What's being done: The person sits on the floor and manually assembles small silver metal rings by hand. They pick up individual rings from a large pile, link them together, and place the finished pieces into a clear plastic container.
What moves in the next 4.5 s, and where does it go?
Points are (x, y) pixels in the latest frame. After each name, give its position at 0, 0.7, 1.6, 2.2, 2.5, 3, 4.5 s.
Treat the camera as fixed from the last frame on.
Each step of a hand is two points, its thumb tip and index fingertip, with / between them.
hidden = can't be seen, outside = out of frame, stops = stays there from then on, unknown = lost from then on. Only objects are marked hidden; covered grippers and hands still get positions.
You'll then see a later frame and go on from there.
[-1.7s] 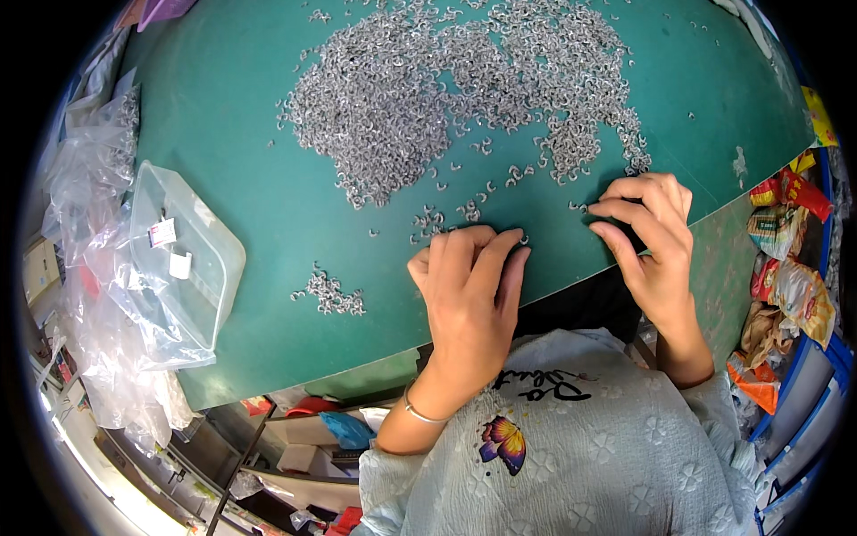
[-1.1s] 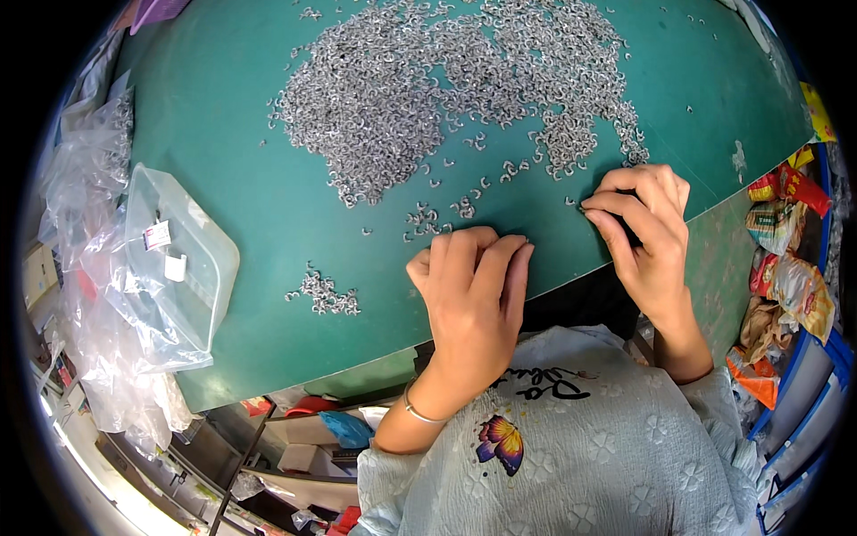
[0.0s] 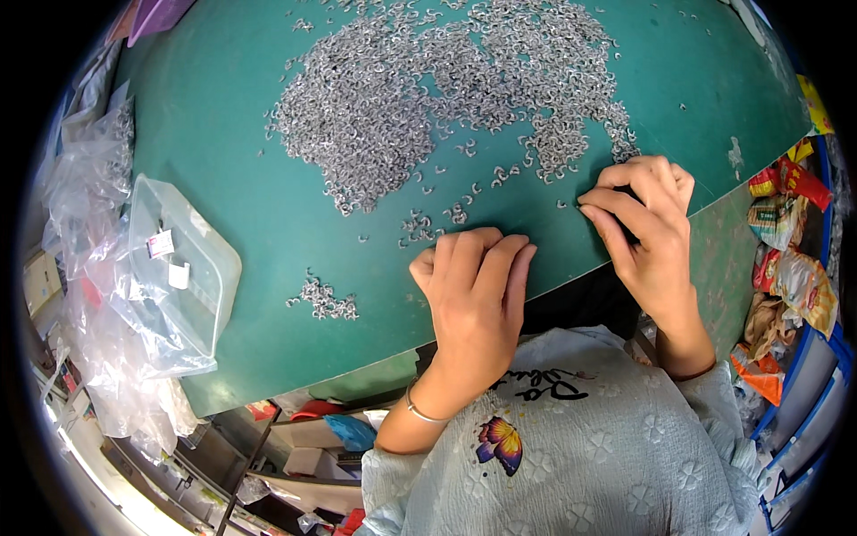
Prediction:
left hand: (518, 254)/(521, 237) (552, 221)/(553, 203) (531, 237)/(530, 225) (509, 244)/(513, 223) (514, 248)/(512, 224) (561, 249)/(574, 198) (577, 212)/(585, 193)
right hand: (591, 204)/(594, 193) (585, 177)/(590, 165) (602, 201)/(609, 192) (597, 216)/(601, 204) (599, 206)/(606, 194) (621, 196)/(624, 163) (642, 174)/(652, 167)

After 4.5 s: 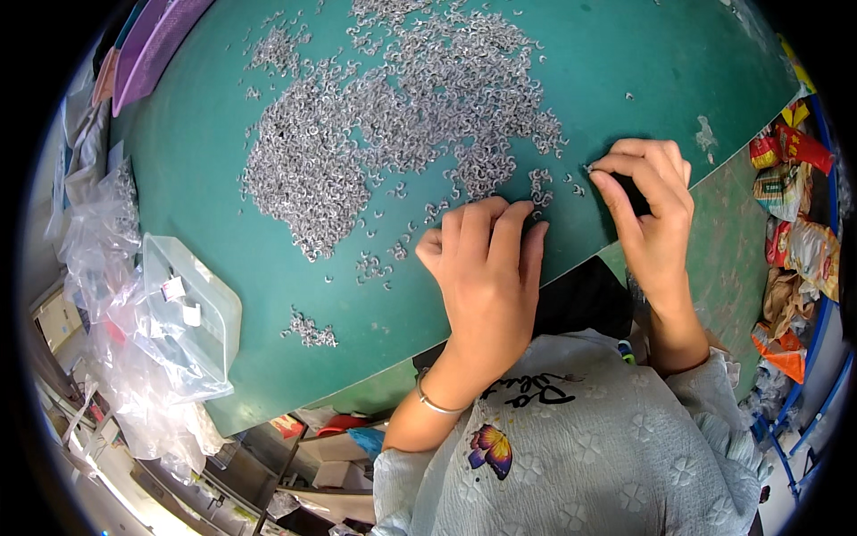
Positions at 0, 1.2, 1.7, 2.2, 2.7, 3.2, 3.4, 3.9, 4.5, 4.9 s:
left hand: (525, 228)/(527, 210) (528, 236)/(528, 213) (550, 246)/(559, 226) (531, 254)/(532, 238) (538, 249)/(538, 234) (524, 248)/(525, 238) (517, 246)/(516, 235) (520, 256)/(525, 236) (527, 224)/(522, 201) (521, 233)/(519, 223)
right hand: (593, 177)/(603, 168) (573, 241)/(573, 223) (585, 197)/(593, 180) (579, 202)/(587, 189) (568, 222)/(572, 213) (585, 208)/(585, 197) (581, 216)/(578, 196) (582, 211)/(579, 187) (585, 213)/(589, 202) (595, 214)/(599, 195)

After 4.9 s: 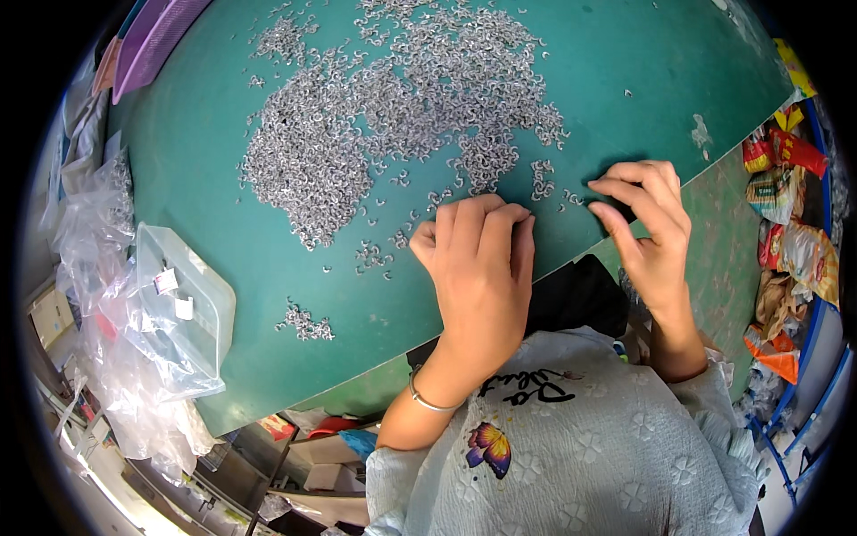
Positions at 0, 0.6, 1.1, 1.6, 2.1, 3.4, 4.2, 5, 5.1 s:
small silver metal ring: hidden hidden hidden (572, 198) (568, 195) (576, 223) (584, 245) hidden hidden
left hand: (521, 225)/(521, 214) (518, 238)/(520, 226) (525, 252)/(529, 240) (527, 253)/(525, 240) (531, 210)/(528, 195) (552, 244)/(550, 215) (563, 252)/(566, 234) (537, 212)/(540, 188) (529, 212)/(533, 192)
right hand: (594, 207)/(599, 188) (589, 207)/(594, 195) (596, 212)/(600, 206) (590, 217)/(597, 203) (577, 207)/(585, 195) (579, 226)/(583, 218) (579, 249)/(583, 236) (565, 183)/(568, 163) (559, 178)/(563, 163)

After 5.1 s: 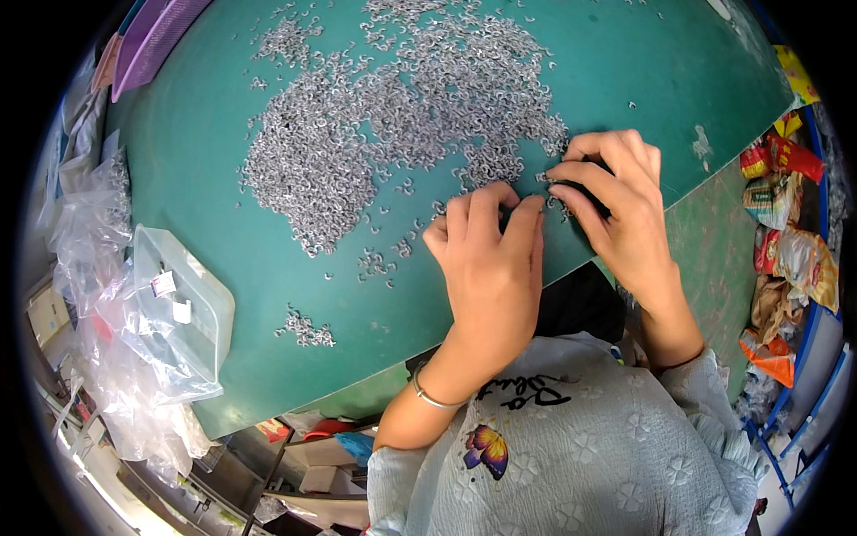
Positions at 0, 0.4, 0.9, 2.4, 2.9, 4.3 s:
left hand: (530, 221)/(536, 202) (519, 222)/(522, 203) (520, 226)/(518, 201) (509, 238)/(506, 222) (504, 241)/(505, 228) (470, 245)/(474, 228)
right hand: (561, 188)/(565, 174) (584, 182)/(589, 173) (582, 190)/(589, 173) (593, 203)/(592, 192) (571, 192)/(569, 175) (549, 219)/(549, 204)

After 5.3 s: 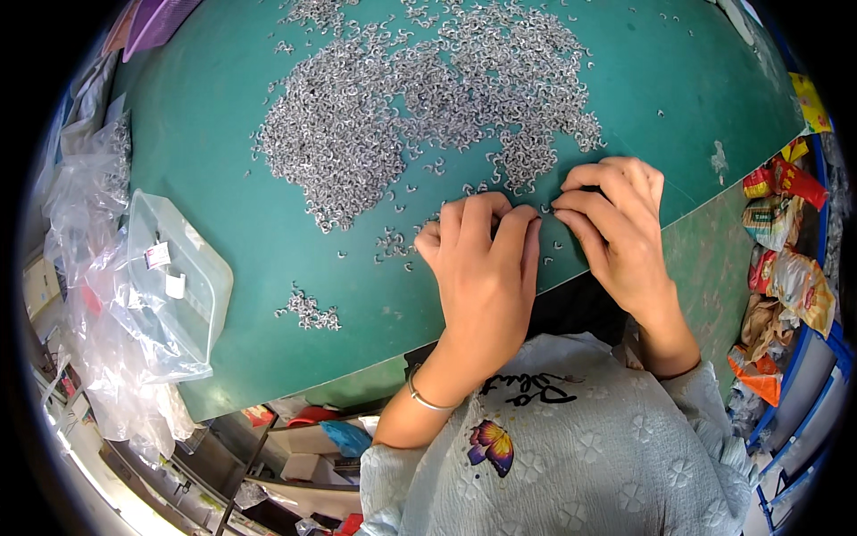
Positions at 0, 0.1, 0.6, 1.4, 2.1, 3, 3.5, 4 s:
left hand: (527, 230)/(527, 212) (523, 233)/(524, 216) (521, 242)/(520, 230) (544, 221)/(542, 206) (507, 223)/(511, 209) (545, 253)/(566, 206) (556, 255)/(573, 221) (552, 240)/(562, 211)
right hand: (560, 216)/(566, 203) (563, 214)/(569, 202) (565, 214)/(572, 206) (578, 202)/(585, 190) (601, 191)/(603, 175) (619, 207)/(620, 187) (608, 211)/(613, 191) (601, 194)/(611, 185)

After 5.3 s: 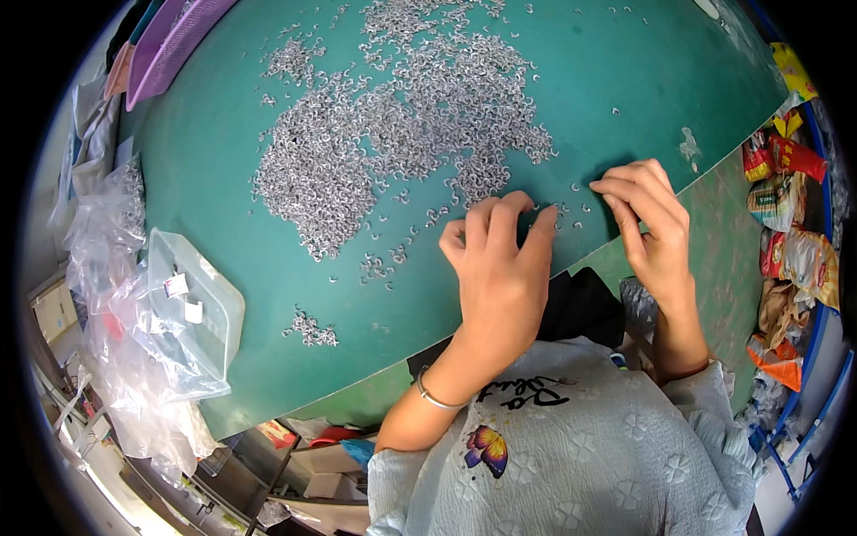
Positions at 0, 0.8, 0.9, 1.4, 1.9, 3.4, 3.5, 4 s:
small bunch of silver metal rings: (565, 212) (565, 212) (565, 212) (510, 250) (499, 252) (330, 320) (330, 320) (315, 308)
left hand: (539, 237)/(548, 215) (462, 290)/(452, 272) (461, 296)/(451, 277) (519, 349)/(519, 330) (500, 303)/(524, 294) (450, 356)/(473, 340) (448, 379)/(458, 362) (360, 318)/(350, 310)
right hand: (599, 202)/(599, 188) (562, 230)/(557, 207) (574, 220)/(569, 194) (542, 250)/(527, 211) (504, 284)/(491, 235) (341, 324)/(321, 271) (362, 288)/(336, 258) (361, 296)/(328, 260)

